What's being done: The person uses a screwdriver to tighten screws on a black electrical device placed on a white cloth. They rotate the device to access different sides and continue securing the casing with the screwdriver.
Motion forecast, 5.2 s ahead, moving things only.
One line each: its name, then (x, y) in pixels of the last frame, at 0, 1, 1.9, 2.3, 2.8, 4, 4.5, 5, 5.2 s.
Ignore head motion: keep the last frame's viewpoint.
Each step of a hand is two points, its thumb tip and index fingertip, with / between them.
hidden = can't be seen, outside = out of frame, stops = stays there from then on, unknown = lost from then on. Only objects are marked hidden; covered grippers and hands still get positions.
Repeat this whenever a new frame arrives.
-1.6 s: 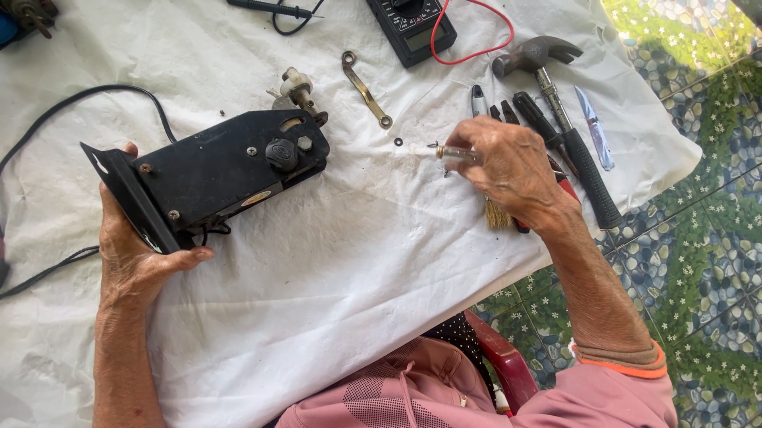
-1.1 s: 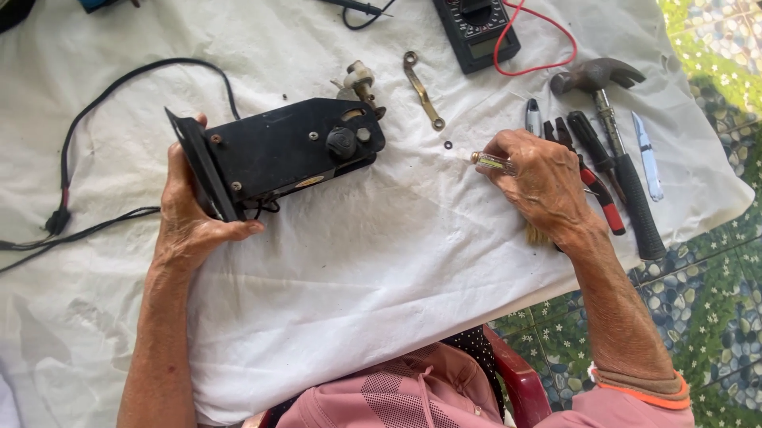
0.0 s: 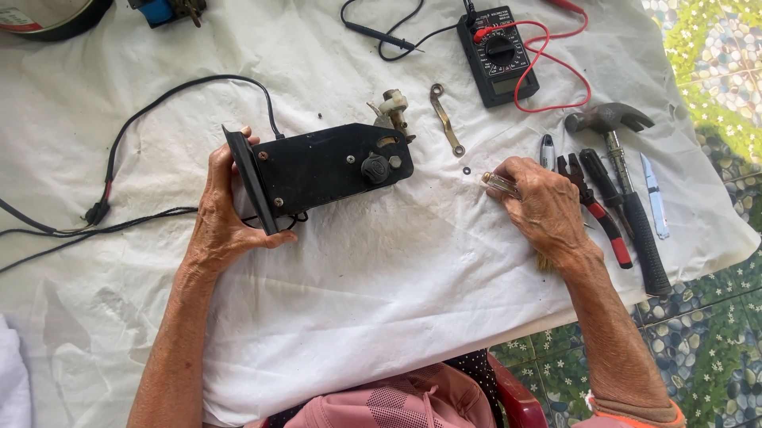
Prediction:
black metal electrical device: (319, 169) (315, 161) (295, 177) (315, 162) stops
clear tester screwdriver with brass cap: (500, 183) (359, 104) (269, 134) (282, 95) (252, 87) (239, 108) (234, 116) (227, 113) (220, 109)
left hand: (295, 236)/(249, 140) (291, 230)/(236, 129) stops
right hand: (499, 191)/(501, 183) (350, 89)/(352, 91) (261, 145)/(274, 131) (251, 74)/(270, 85) (234, 83)/(248, 61) (221, 110)/(235, 93) (215, 117)/(232, 101) (222, 118)/(213, 83) (204, 115)/(219, 72)

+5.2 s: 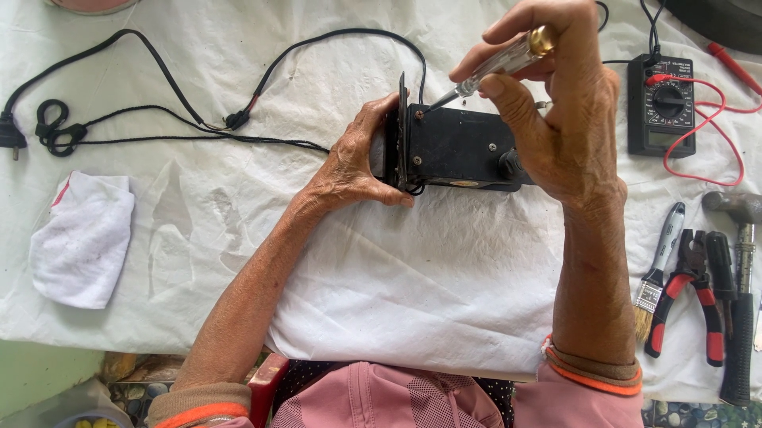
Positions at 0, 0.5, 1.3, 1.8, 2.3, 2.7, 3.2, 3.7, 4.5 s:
clear tester screwdriver with brass cap: (489, 70) (482, 72) (478, 74) (479, 77) (472, 61) (468, 54) (449, 56) (463, 47) (463, 42)
right hand: (481, 72)/(502, 36) (471, 70)/(496, 40) (466, 70)/(490, 44) (459, 67)/(485, 55) (449, 47)/(484, 42) (469, 41)/(466, 3) (450, 24)/(460, 18) outside outside

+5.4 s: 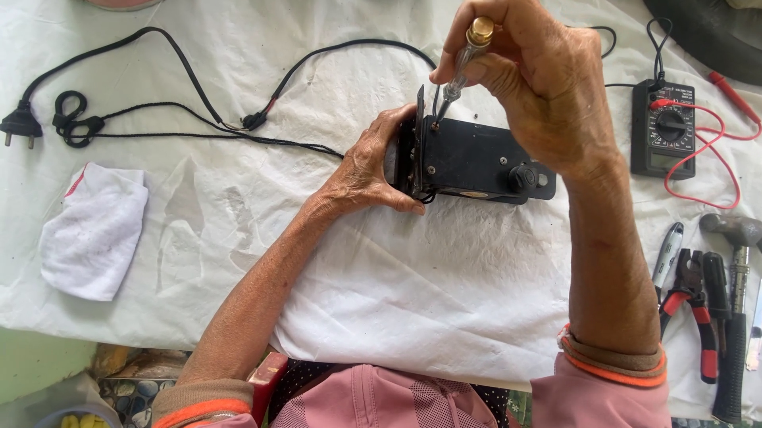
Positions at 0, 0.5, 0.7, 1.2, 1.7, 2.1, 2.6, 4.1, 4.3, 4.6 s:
clear tester screwdriver with brass cap: (460, 74) (488, 63) (483, 72) (465, 70) (483, 75) (470, 77) (476, 67) (500, 69) (493, 66) (472, 81)
right hand: (466, 48)/(462, 42) (515, 26)/outside (498, 50)/(483, 39) (467, 37)/(465, 42) (511, 29)/(507, 36) (468, 64)/(463, 49) (489, 40)/(482, 49) (505, 40)/(510, 40) (485, 65)/(485, 45) (459, 93)/(456, 72)

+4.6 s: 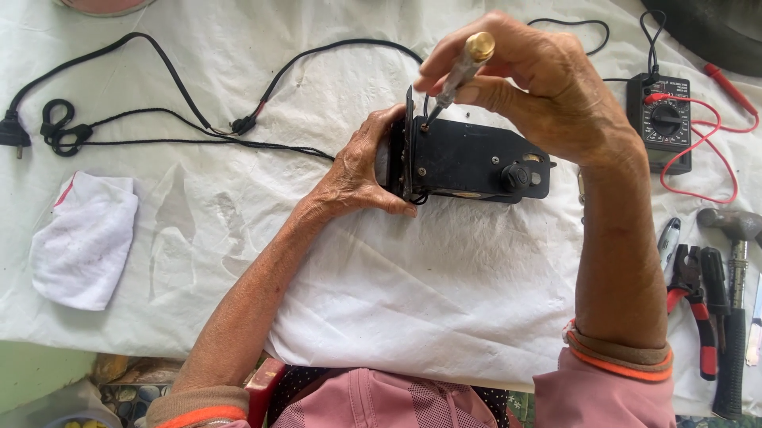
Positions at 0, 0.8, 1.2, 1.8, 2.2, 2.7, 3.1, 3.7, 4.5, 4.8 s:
clear tester screwdriver with brass cap: (457, 78) (499, 74) (527, 100) (507, 125) (505, 127) (503, 131) (492, 135) (495, 136) (491, 131) (484, 136)
right hand: (444, 92)/(440, 70) (513, 43)/(518, 45) (527, 77)/(540, 69) (528, 91)/(530, 98) (526, 91)/(528, 101) (506, 118)/(522, 106) (489, 128)/(510, 113) (512, 121)/(496, 111) (480, 134)/(494, 105) (470, 136)/(494, 108)

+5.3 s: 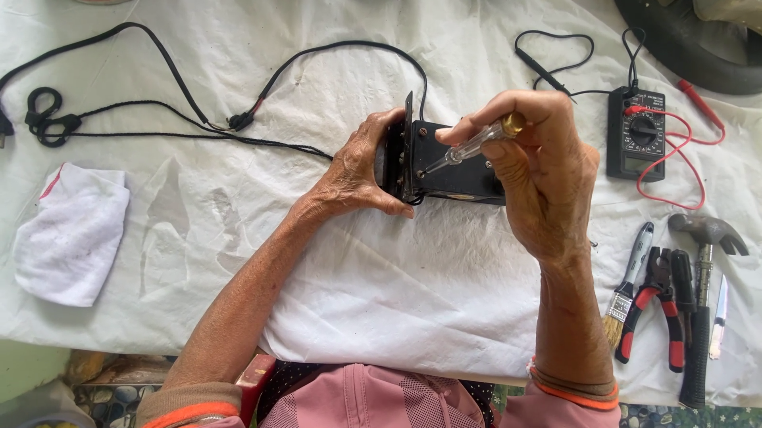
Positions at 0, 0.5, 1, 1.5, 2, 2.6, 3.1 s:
clear tester screwdriver with brass cap: (474, 145) (472, 144) (461, 130) (478, 137) (451, 136) (487, 149) (453, 126)
right hand: (496, 138)/(488, 117) (485, 128)/(484, 111) (455, 123)/(449, 94) (484, 124)/(493, 114) (442, 131)/(451, 114) (493, 131)/(507, 125) (440, 124)/(444, 114)

